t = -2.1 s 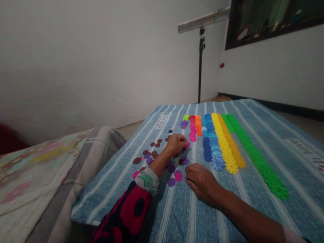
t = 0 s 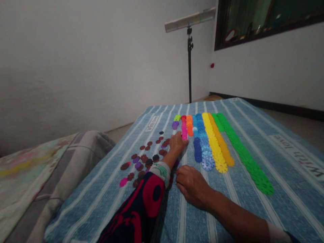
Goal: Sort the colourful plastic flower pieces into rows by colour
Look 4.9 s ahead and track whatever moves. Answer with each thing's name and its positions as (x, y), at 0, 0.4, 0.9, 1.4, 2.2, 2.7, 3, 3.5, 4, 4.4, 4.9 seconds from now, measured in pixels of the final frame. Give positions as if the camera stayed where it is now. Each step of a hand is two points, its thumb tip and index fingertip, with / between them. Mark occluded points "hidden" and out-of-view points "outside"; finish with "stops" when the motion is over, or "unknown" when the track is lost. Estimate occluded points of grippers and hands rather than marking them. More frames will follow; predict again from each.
pink plastic flower piece: (123, 182) (123, 182) (123, 182) (123, 182) (124, 184) (125, 170) (127, 169) (126, 170) (127, 167) (127, 165) (131, 161)
left hand: (187, 140)/(182, 134) (185, 139)/(179, 133) (144, 149)/(146, 148) (122, 170)/(124, 169) (127, 185)/(125, 185) (128, 175)/(128, 173) (125, 175)/(126, 172) (129, 167)/(130, 166) (130, 165)/(129, 166) (133, 160)/(128, 161) (133, 161)/(133, 159)

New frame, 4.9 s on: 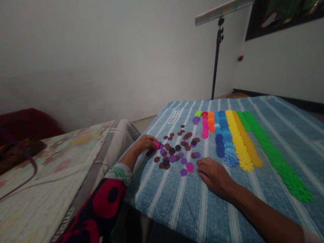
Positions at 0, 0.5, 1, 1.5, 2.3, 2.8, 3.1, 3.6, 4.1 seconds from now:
pink plastic flower piece: (157, 144) (154, 149) (154, 149) (157, 144) (204, 135) (204, 136) stops
left hand: (158, 145)/(157, 144) (153, 150)/(153, 149) (154, 151)/(155, 150) (160, 145)/(158, 143) (202, 134)/(205, 134) (202, 136)/(202, 134) (207, 138)/(202, 133) (195, 136)/(193, 134) (157, 136)/(160, 138)
right hand: (200, 173)/(199, 176) (200, 173)/(199, 176) (200, 173)/(199, 176) (199, 172)/(199, 176) (199, 172)/(198, 175) (199, 171)/(197, 174) (199, 172)/(197, 175) (199, 169)/(198, 174) (192, 172)/(192, 169)

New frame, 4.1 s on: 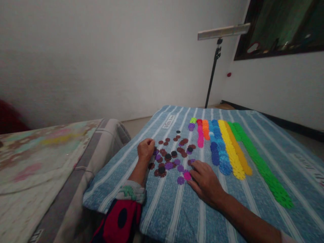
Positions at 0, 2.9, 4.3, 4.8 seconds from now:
pink plastic flower piece: (187, 175) (181, 152) (179, 154) (201, 146)
left hand: (154, 141)/(155, 143) (149, 145)/(150, 147) unknown
right hand: (190, 180)/(189, 178) (182, 159)/(182, 155) (181, 153)/(180, 154) (204, 143)/(201, 146)

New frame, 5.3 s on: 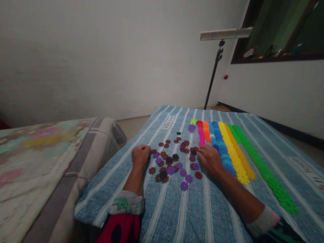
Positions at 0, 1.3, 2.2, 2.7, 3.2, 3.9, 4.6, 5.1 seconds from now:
purple plastic flower piece: (171, 170) (171, 168) (197, 135) (191, 128) stops
right hand: (199, 153)/(197, 153) (174, 168)/(172, 168) (197, 137)/(194, 136) (193, 132)/(189, 131) (195, 131)/(191, 130) (197, 154)/(194, 155) stops

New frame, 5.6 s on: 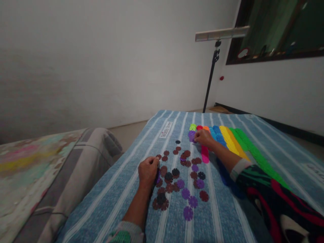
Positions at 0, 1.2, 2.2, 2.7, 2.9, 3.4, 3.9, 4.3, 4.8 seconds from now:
purple plastic flower piece: (183, 161) (182, 160) (192, 140) (193, 140) (193, 139) (192, 140) (192, 140) hidden hidden
purple plastic flower piece: (195, 168) (195, 168) (195, 168) (195, 168) (195, 168) (195, 168) (196, 168) (192, 141) (192, 140)
right hand: (197, 140)/(196, 141) (183, 161)/(184, 161) (195, 139)/(195, 143) (193, 138)/(193, 141) (194, 137)/(193, 140) (199, 167)/(194, 168) (199, 166)/(196, 167) (195, 141)/(194, 143) (194, 139)/(194, 141)

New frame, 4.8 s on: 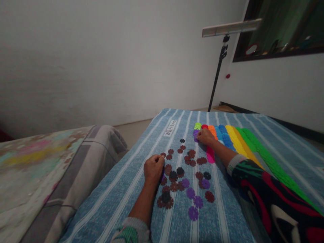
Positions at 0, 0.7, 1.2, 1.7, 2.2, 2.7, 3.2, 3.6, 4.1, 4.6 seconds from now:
purple plastic flower piece: (206, 184) (206, 184) (204, 183) (200, 157) (197, 140) (197, 140) (197, 140) (197, 140) hidden hidden
purple plastic flower piece: (185, 183) (185, 183) (185, 183) (185, 183) (185, 183) (185, 183) (185, 183) (192, 154) (197, 141) (197, 142)
right hand: (199, 138)/(198, 140) (205, 156)/(203, 158) (207, 185)/(209, 185) unknown

